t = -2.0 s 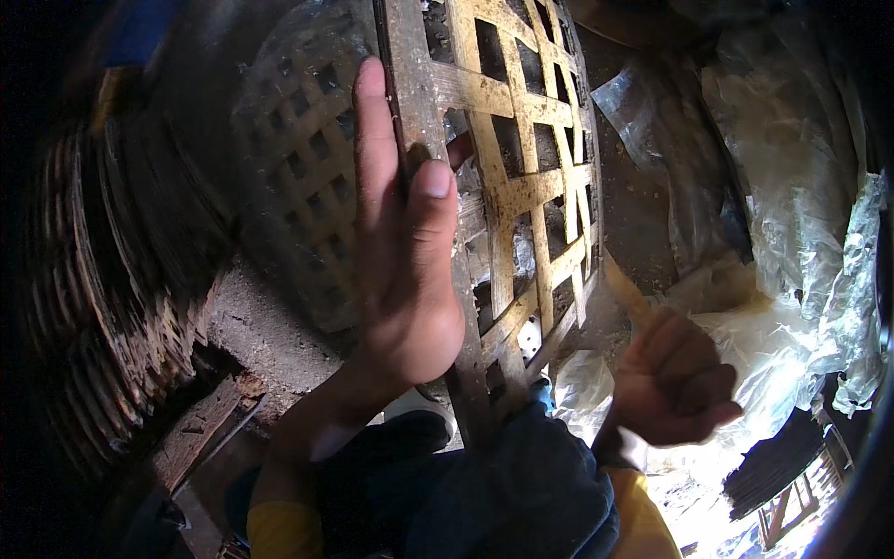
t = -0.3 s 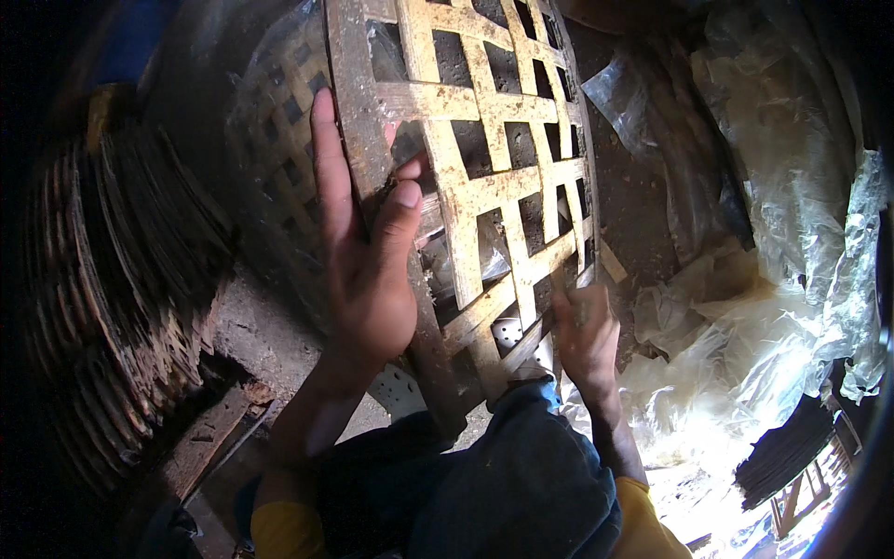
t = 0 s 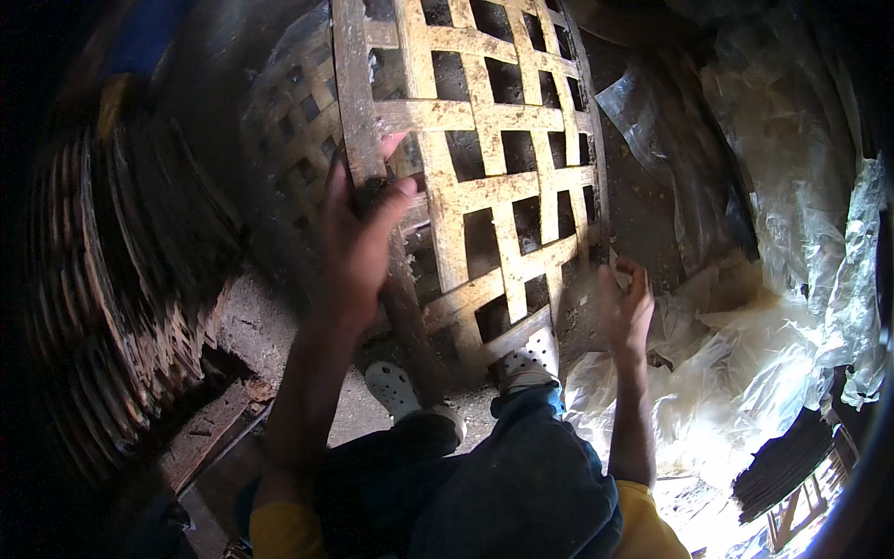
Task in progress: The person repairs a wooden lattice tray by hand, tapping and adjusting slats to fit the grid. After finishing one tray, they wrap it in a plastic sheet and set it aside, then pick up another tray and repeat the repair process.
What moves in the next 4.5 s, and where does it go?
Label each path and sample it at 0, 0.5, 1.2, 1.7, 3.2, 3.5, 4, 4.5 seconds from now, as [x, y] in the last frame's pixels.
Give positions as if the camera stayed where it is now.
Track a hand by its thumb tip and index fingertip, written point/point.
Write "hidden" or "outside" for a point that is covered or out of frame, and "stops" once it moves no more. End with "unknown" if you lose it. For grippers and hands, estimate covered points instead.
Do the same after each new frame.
short flat bamboo stick: hidden hidden [582, 156] [572, 127] [521, 109] [529, 86] [506, 74] [502, 76]
left hand: [403, 177]/[384, 128] [394, 161]/[403, 143] [436, 187]/[388, 132] [452, 194]/[370, 114] [453, 202]/[370, 117] [463, 212]/[378, 124] [446, 212]/[373, 131] [433, 228]/[362, 144]
right hand: [601, 273]/[616, 267] [613, 232]/[618, 224] [569, 131]/[574, 96] [557, 137]/[577, 87] [536, 142]/[528, 103] [543, 115]/[535, 80] [521, 102]/[509, 70] [516, 93]/[507, 64]

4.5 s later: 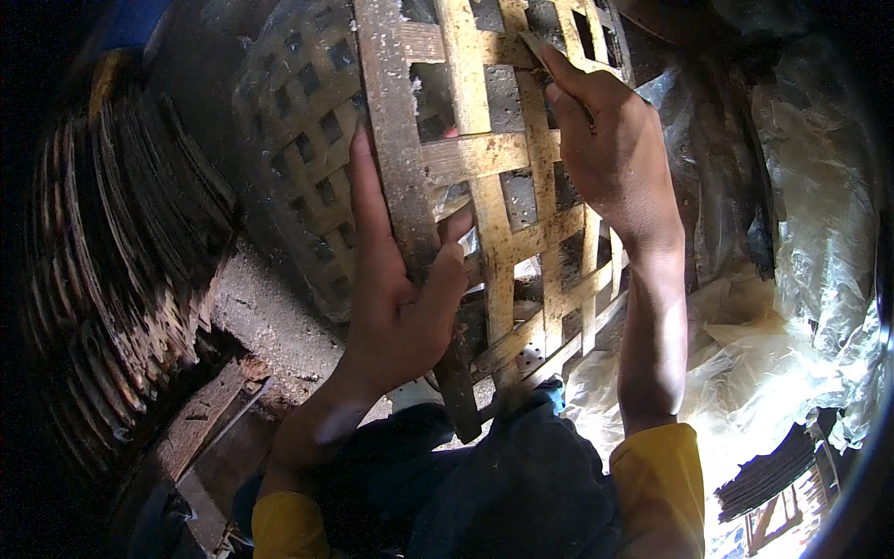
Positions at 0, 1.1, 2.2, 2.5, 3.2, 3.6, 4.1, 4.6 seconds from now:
woven bamboo lattice tray: [506, 189] [522, 183] [526, 188] [518, 190] [527, 191] [517, 192] [541, 192] [534, 195]
short flat bamboo stick: [541, 60] hidden hidden [546, 47] [561, 44] [527, 69] [514, 3] [523, 56]
left hand: [453, 241]/[369, 131] [474, 269]/[385, 133] [475, 273]/[386, 147] [473, 274]/[387, 155] [469, 273]/[382, 148] [471, 272]/[389, 159] [488, 270]/[404, 152] [481, 268]/[403, 157]
right hand: [557, 82]/[546, 46] [558, 13]/outside outside [559, 69]/[553, 35] [571, 71]/[559, 33] [554, 104]/[541, 63] [528, 57]/[519, 15] [554, 119]/[538, 60]

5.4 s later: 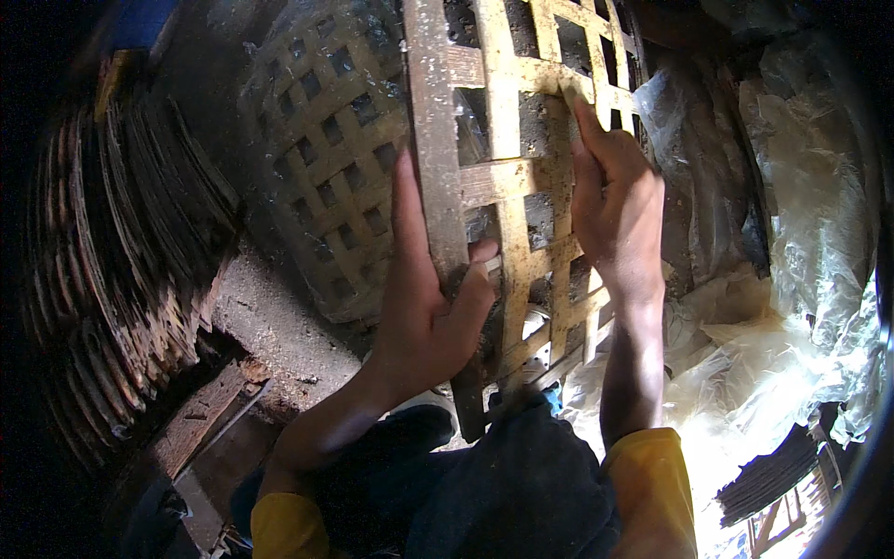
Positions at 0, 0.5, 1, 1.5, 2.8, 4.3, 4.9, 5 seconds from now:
woven bamboo lattice tray: [531, 193] [528, 192] [512, 185] [531, 196] [512, 182] [494, 181] [496, 167] [495, 168]
short flat bamboo stick: [574, 102] [559, 82] [533, 65] [602, 60] [583, 62] [577, 89] [563, 99] [568, 110]
left hand: [479, 260]/[408, 153] [474, 262]/[404, 163] [458, 255]/[389, 160] [471, 258]/[404, 157] [442, 251]/[376, 153] [435, 254]/[367, 168] [438, 232]/[361, 159] [439, 233]/[361, 161]
right hand: [584, 141]/[579, 95] [572, 123]/[563, 79] [545, 105]/[539, 69] [608, 90]/[603, 57] [590, 97]/[588, 62] [579, 113]/[577, 82] [574, 131]/[569, 98] [575, 141]/[570, 107]

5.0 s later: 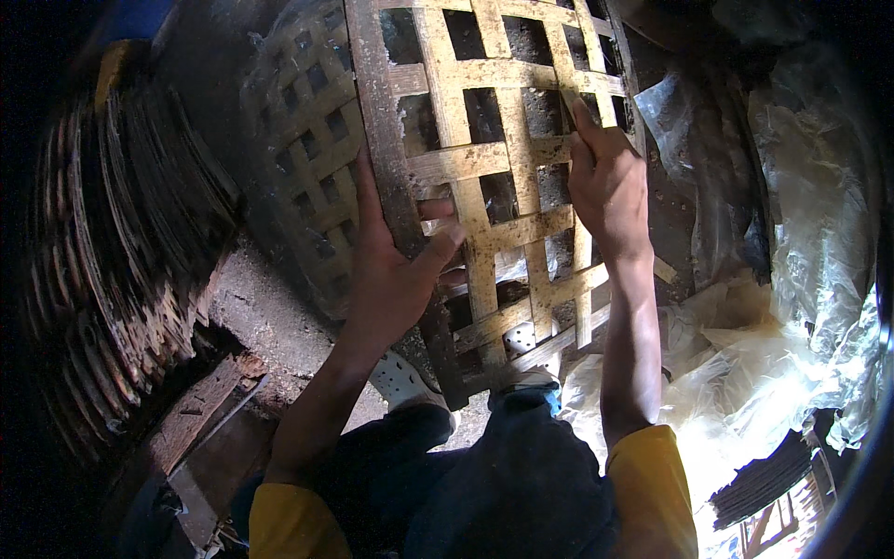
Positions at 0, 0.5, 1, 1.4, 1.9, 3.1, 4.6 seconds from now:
woven bamboo lattice tray: [500, 168] [523, 186] [510, 186] [512, 185] [515, 186] [533, 194] [539, 196]
short flat bamboo stick: [574, 110] [605, 122] [587, 115] [587, 64] hidden hidden [568, 284]
left hand: [443, 232]/[364, 158] [438, 244]/[376, 150] [435, 248]/[371, 163] [444, 252]/[375, 171] [439, 253]/[378, 166] [452, 263]/[396, 173] [464, 251]/[397, 162]
right hand: [581, 142]/[576, 108] [614, 155]/[611, 121] [592, 148]/[590, 114] [591, 87]/[598, 60] [605, 8]/[611, 21] outside [571, 313]/[584, 270]

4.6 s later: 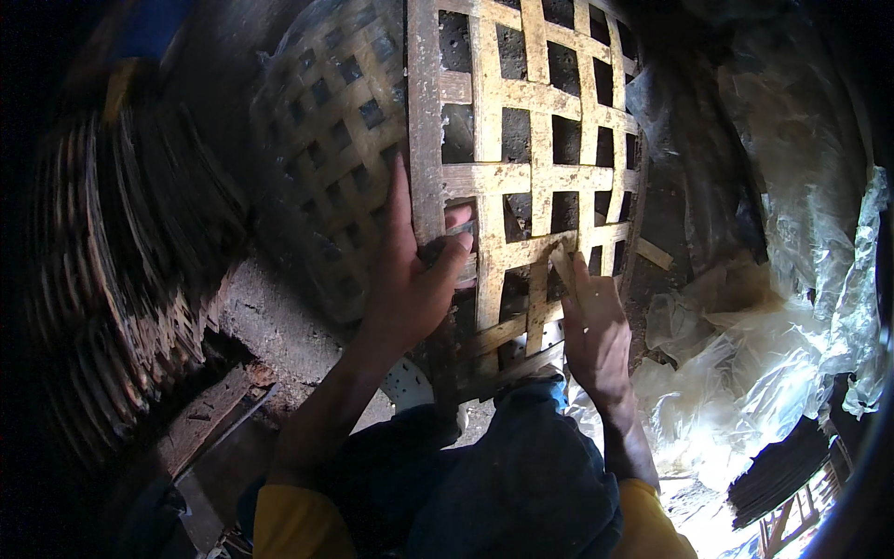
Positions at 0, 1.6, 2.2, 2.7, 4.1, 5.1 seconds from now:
woven bamboo lattice tray: [528, 182] [536, 188] [536, 184] [527, 183] [531, 193] [542, 193]
short flat bamboo stick: [566, 271] [593, 240] [555, 195] [552, 193] [555, 166] [606, 219]
left hand: [461, 236]/[398, 158] [467, 248]/[408, 165] [486, 242]/[414, 152] [470, 239]/[407, 163] [482, 253]/[413, 178] [486, 257]/[424, 176]
right hand: [570, 300]/[580, 257] [594, 241]/[598, 254] [566, 242]/[561, 195] [566, 240]/[558, 200] [562, 205]/[554, 170] [615, 248]/[611, 215]

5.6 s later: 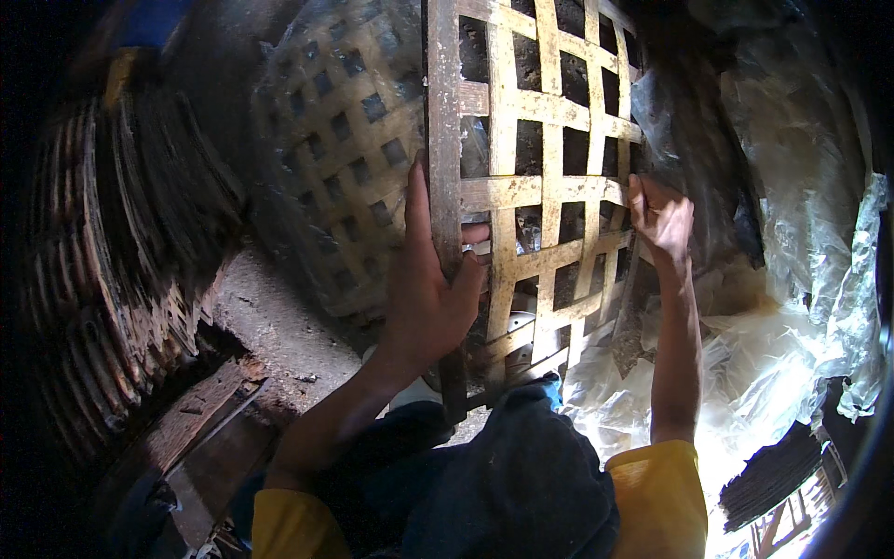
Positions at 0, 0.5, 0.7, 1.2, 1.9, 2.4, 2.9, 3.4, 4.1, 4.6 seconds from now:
woven bamboo lattice tray: [538, 190] [544, 190] [543, 192] [534, 189] [540, 188] [540, 190] [545, 190] [553, 192] [564, 192] [557, 192]
short flat bamboo stick: [623, 194] [628, 194] [585, 193] [586, 196] [558, 192] [570, 191] [565, 191] [604, 172] [619, 124] [621, 135]
left hand: [475, 246]/[420, 168] [472, 254]/[420, 166] [469, 246]/[418, 161] [462, 248]/[412, 162] [465, 243]/[413, 162] [473, 247]/[417, 163] [473, 247]/[424, 165] [484, 254]/[436, 169] [494, 261]/[446, 152] [481, 255]/[434, 156]
right hand: [634, 177]/[641, 195] [631, 186]/[629, 183] [597, 176]/[606, 186] [604, 175]/[614, 194] [571, 167]/[587, 193] [577, 176]/[578, 151] [574, 178]/[575, 174] [620, 164]/[622, 158] [625, 105]/[632, 120] [628, 113]/[629, 133]

